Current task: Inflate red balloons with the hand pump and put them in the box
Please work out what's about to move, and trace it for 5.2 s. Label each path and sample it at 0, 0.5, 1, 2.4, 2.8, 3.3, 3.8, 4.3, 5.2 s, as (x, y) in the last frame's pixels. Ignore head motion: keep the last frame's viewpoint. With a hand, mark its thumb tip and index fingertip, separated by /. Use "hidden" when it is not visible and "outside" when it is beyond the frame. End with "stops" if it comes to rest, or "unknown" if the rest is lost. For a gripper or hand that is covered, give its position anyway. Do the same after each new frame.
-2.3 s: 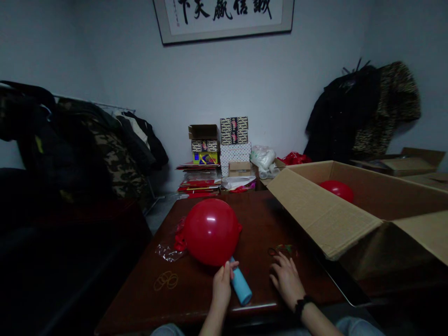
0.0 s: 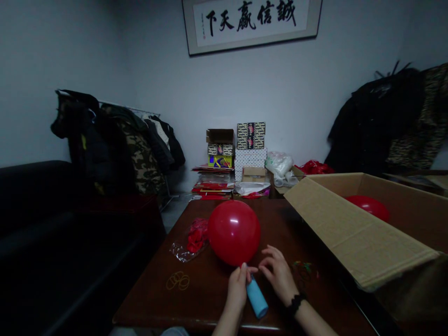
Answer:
inflated red balloon: (234, 232) (231, 221) (243, 222) (234, 224) (236, 219) (244, 221) (268, 220) (274, 216) (262, 228)
thin rubber band: (259, 268) (252, 254) hidden hidden (258, 254) hidden hidden hidden hidden
left hand: (243, 261)/(247, 280) (249, 247)/(251, 268) (251, 249)/(250, 269) (257, 255)/(255, 274) (255, 254)/(250, 271) (260, 254)/(255, 271) (264, 248)/(258, 266) (269, 246)/(261, 263) (279, 250)/(272, 269)
right hand: (263, 264)/(261, 267) (255, 251)/(254, 253) (255, 252)/(254, 254) (256, 261)/(258, 260) (265, 248)/(263, 251) (268, 257)/(265, 258) (277, 280)/(271, 278) (275, 276)/(272, 275) (271, 241)/(264, 246)

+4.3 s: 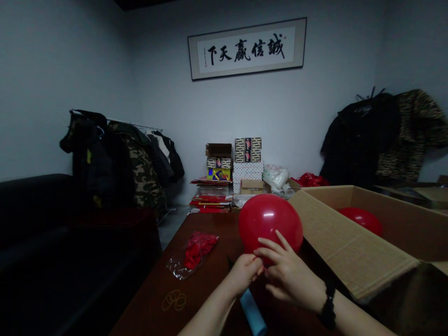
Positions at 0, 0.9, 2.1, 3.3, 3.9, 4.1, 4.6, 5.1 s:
inflated red balloon: (270, 229) (259, 240) (263, 213) (223, 228) (252, 223) (253, 224) (228, 244) (243, 241)
thin rubber band: hidden hidden hidden (256, 259) (258, 266) (258, 276) (265, 271) (262, 258)
left hand: (266, 258)/(259, 276) (275, 261)/(270, 282) (259, 241)/(259, 230) (256, 256)/(260, 265) (255, 260)/(254, 269) (252, 259)/(251, 268) (266, 277)/(264, 286) (263, 271)/(261, 278)
right hand: (273, 288)/(269, 288) (268, 253)/(261, 258) (271, 235)/(259, 237) (258, 255)/(255, 259) (262, 259)/(261, 271) (264, 277)/(270, 288) (270, 262)/(262, 253) (262, 262)/(259, 242)

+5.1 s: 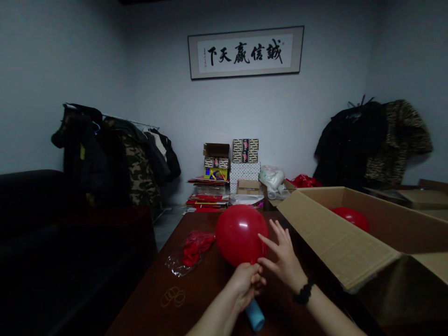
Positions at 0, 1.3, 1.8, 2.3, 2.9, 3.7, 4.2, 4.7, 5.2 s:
inflated red balloon: (242, 236) (272, 273) (276, 280) (276, 277) (262, 249) (269, 271) (269, 271) (251, 276) (247, 280)
left hand: (262, 264)/(260, 271) (255, 246)/(255, 254) (255, 247)/(256, 255) (257, 249)/(258, 256) (250, 241)/(258, 237) (255, 254)/(257, 258) (252, 248)/(254, 250) (238, 249)/(232, 253) (230, 224)/(240, 232)
right hand: (260, 256)/(258, 237) (258, 248)/(256, 249) (259, 253)/(255, 252) (258, 250)/(255, 253) (255, 246)/(253, 247) (253, 254)/(249, 252) (251, 256)/(255, 259) (249, 246)/(250, 248) (246, 242)/(246, 245)

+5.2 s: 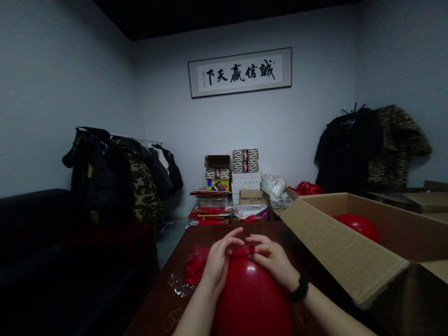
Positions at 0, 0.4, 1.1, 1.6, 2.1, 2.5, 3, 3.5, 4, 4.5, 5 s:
inflated red balloon: (252, 297) (254, 285) (255, 289) (259, 297) (266, 292) (255, 272) (255, 276) (253, 294) (257, 300) (252, 310) (251, 309)
left hand: (232, 238)/(242, 246) (246, 249)/(245, 232) (248, 253)/(252, 253) (249, 249)/(249, 257) (250, 260)/(250, 266) (247, 250)/(248, 256) (248, 241)/(248, 251) (251, 244)/(249, 262) (255, 256)/(254, 269) (254, 264)/(249, 278) (249, 262)/(245, 275)
right hand: (249, 256)/(249, 258) (250, 257)/(249, 259) (247, 258)/(245, 259) (249, 258)/(242, 258) (248, 265)/(243, 265) (247, 256)/(245, 256) (252, 248)/(248, 250) (251, 261)/(247, 263) (250, 268)/(244, 268) (254, 272)/(247, 272) (256, 261)/(255, 263)

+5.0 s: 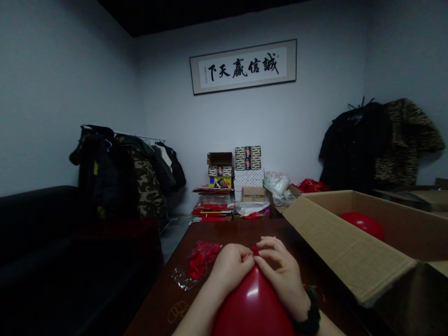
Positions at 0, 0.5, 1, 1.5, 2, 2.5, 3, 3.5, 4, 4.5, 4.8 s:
inflated red balloon: (253, 303) (257, 303) (258, 307) (261, 306) (269, 305) (257, 309) (256, 291) (255, 274) (267, 299) (268, 298) (268, 290)
left hand: (251, 258)/(247, 270) (258, 255)/(257, 272) (256, 248)/(258, 271) (266, 271)/(265, 258) (266, 271)/(263, 272) (265, 274)/(263, 270) (257, 265)/(257, 264) (258, 261)/(261, 261) (267, 275)/(263, 268) (264, 273)/(259, 268) (258, 255)/(253, 255)
right hand: (259, 257)/(257, 259) (262, 253)/(259, 252) (267, 261)/(261, 260) (264, 259)/(262, 259) (268, 262)/(258, 260) (260, 266)/(257, 265) (260, 258)/(258, 259) (263, 254)/(259, 254) (265, 263)/(259, 262) (266, 262)/(259, 263) (275, 258)/(265, 258)

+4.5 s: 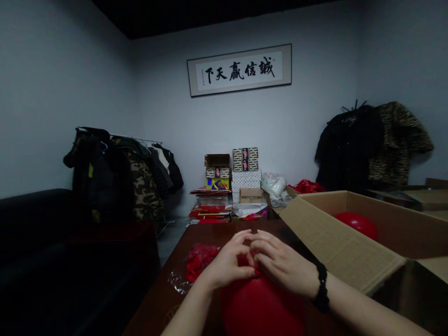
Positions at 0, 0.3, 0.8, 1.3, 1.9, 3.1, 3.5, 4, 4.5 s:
inflated red balloon: (262, 299) (262, 291) (260, 287) (258, 260) (293, 224) (381, 208) (390, 214) (379, 222) (377, 227)
left hand: (259, 275)/(253, 269) (253, 256)/(247, 257) (253, 253)/(255, 252) (255, 250)/(260, 248) (303, 261)/(317, 259) (377, 231)/(397, 231) (385, 236)/(398, 232) (386, 244)/(390, 234) (365, 240)/(368, 231)
right hand: (260, 263)/(254, 264) (268, 259)/(260, 259) (263, 255)/(256, 252) (267, 284)/(264, 229) (311, 253)/(303, 222) (402, 232)/(392, 206) (405, 235)/(392, 210) (411, 237)/(395, 215) (390, 233)/(387, 214)

